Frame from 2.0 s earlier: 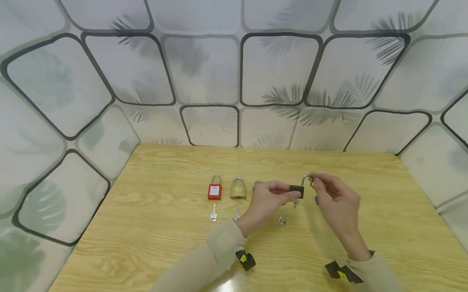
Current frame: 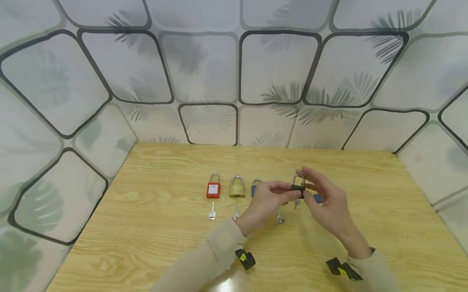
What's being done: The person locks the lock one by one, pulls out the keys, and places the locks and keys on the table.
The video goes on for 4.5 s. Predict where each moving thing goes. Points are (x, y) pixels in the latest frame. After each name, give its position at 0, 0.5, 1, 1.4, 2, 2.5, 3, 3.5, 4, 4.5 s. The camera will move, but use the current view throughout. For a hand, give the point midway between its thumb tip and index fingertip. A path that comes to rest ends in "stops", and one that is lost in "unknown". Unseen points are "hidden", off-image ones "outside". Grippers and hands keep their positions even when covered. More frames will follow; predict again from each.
right hand: (303, 180) (303, 185) (299, 188) (298, 191) (297, 192) (298, 192) (301, 190) (297, 200) (293, 201) (296, 204)

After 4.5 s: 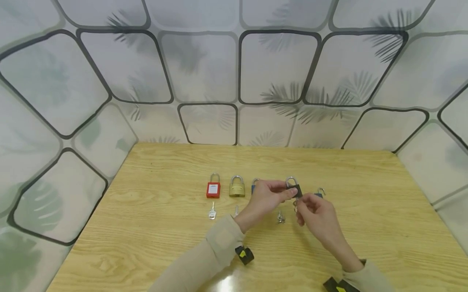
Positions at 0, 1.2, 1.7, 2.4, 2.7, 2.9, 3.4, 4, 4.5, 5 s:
black padlock: (294, 189) (290, 186) (285, 183) (284, 184) (287, 187) (290, 188) (298, 191) stops
silver key with ring: (297, 204) (297, 202) (301, 206) (298, 214) stops
left hand: (296, 189) (291, 185) (285, 182) (284, 184) (287, 187) (289, 188) (298, 192) (299, 191) (292, 189) (304, 189)
right hand: (296, 204) (296, 207) (301, 209) (302, 217) (304, 218) (304, 219) (311, 210) (322, 203) (327, 202) (331, 200)

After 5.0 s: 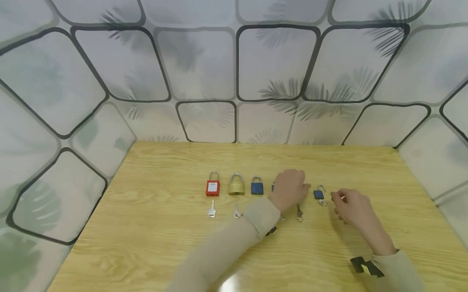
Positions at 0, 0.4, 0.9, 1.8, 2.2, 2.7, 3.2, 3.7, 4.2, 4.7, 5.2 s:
small blue padlock: (319, 194) (321, 193) (321, 195) (325, 189) (319, 187) (308, 196) (308, 198) (306, 194) (303, 195) (305, 198) (305, 201)
small silver key with ring: (322, 203) (324, 204) (324, 206) (326, 200) (320, 200) (307, 208) (307, 211) (304, 206) (302, 207) (303, 211) (304, 213)
left hand: (304, 186) (320, 198) (320, 201) (327, 198) (323, 196) (308, 205) (310, 207) (306, 202) (304, 202) (305, 205) (306, 207)
right hand: (331, 197) (334, 194) (337, 194) (340, 176) (335, 174) (315, 182) (311, 187) (311, 190) (306, 192) (306, 195) (305, 199)

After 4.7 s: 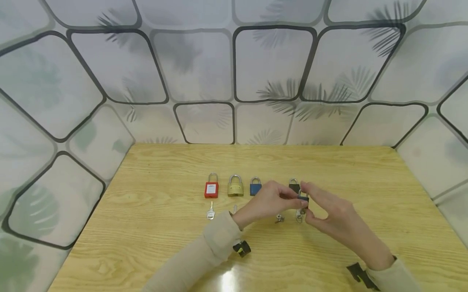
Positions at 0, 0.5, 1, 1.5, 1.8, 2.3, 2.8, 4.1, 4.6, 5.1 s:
small blue padlock: (303, 199) (304, 202) (303, 203) (300, 196) (296, 189) (299, 190) (299, 191) stops
small silver key with ring: (302, 212) (303, 213) (302, 213) (301, 210) (299, 202) (300, 203) (300, 203) (302, 203) stops
left hand: (305, 205) (305, 207) (304, 208) (302, 203) (299, 196) (300, 195) stops
right hand: (305, 195) (304, 199) (302, 201) (306, 197) (309, 201) (301, 201) (298, 203) (301, 204) (302, 204) (304, 207)

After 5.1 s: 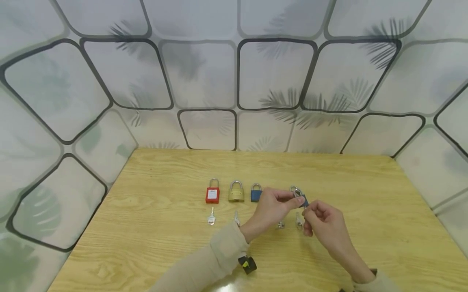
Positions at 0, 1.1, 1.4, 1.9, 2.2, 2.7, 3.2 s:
small blue padlock: (302, 200) (288, 186) (289, 188) (291, 191) (303, 193) (314, 197) (314, 197)
small silver key with ring: (305, 212) (319, 218) stops
left hand: (303, 200) (292, 187) (291, 188) (294, 193) (305, 192) (314, 197) (311, 194)
right hand: (304, 213) (319, 222) (321, 223) (320, 222) (325, 214) (329, 215) (330, 215)

